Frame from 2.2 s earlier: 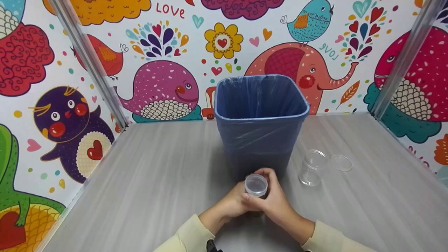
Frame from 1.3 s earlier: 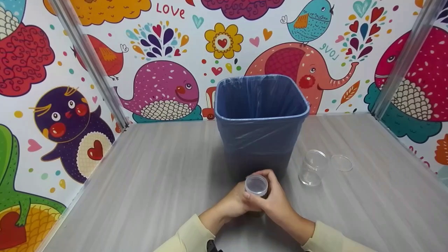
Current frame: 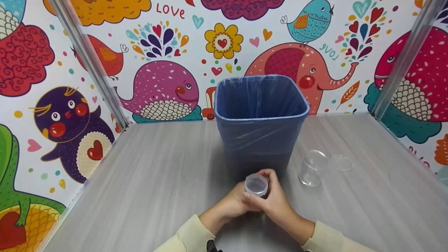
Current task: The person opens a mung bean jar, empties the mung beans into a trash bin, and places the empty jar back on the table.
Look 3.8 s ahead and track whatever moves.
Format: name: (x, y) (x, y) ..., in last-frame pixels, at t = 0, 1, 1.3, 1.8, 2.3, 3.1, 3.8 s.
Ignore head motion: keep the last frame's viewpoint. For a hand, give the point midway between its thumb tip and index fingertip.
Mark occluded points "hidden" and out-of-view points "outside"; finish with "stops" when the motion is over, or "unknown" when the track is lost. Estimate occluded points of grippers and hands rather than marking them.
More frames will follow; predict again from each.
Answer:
small clear round jar lid: (256, 185) (255, 185) (256, 185) (256, 184) (256, 185) (256, 181) (262, 173)
right hand: (250, 188) (247, 190) (248, 187) (251, 187) (251, 189) (250, 183) (257, 172)

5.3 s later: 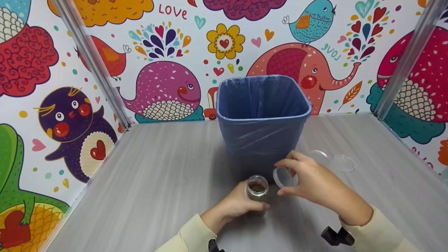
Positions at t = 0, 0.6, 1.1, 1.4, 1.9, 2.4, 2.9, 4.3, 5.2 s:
clear plastic mung bean jar: (257, 196) (257, 196) (257, 195) (257, 196) (257, 195) (257, 196) (257, 196) (217, 178) (194, 135)
small clear round jar lid: (284, 178) (288, 199) (292, 202) stops
left hand: (269, 202) (268, 203) (268, 202) (268, 203) (268, 203) (267, 202) (268, 202) (227, 181) (201, 130)
right hand: (275, 184) (287, 209) (291, 212) (290, 213) (291, 213) (285, 177) (281, 122) (285, 130) (285, 129)

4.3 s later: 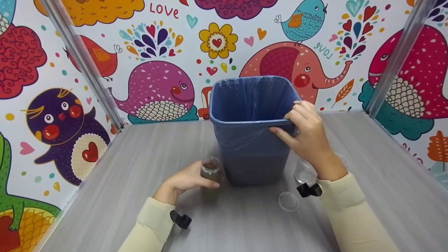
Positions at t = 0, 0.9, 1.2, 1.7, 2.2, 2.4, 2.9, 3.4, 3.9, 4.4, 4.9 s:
clear plastic mung bean jar: (211, 178) (187, 136) (189, 125) (187, 103) (198, 84) (201, 84) (209, 87) stops
left hand: (221, 181) (194, 130) (197, 117) (197, 94) (208, 85) (212, 87) (221, 90) stops

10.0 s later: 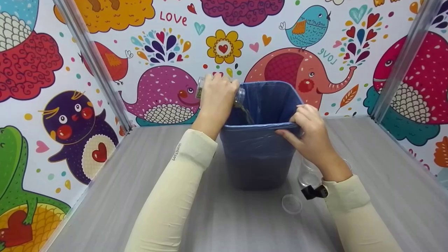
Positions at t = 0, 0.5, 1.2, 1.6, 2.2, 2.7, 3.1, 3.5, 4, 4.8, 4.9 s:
clear plastic mung bean jar: (221, 92) (221, 92) (221, 91) (222, 90) (222, 90) (225, 90) (225, 89) (226, 89) (228, 89) (230, 89) (238, 92)
left hand: (232, 92) (232, 92) (232, 91) (231, 92) (231, 93) (234, 95) (233, 94) (234, 94) (235, 96) (242, 97) (244, 97)

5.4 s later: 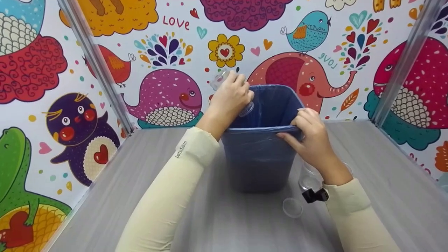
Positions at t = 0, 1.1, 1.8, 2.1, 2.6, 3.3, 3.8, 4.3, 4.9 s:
clear plastic mung bean jar: (232, 92) (210, 92) (199, 131) (213, 158) (239, 184) (253, 199) stops
left hand: (242, 99) (220, 92) (211, 124) (227, 153) (251, 184) (265, 199) (266, 203) (265, 204) (241, 193)

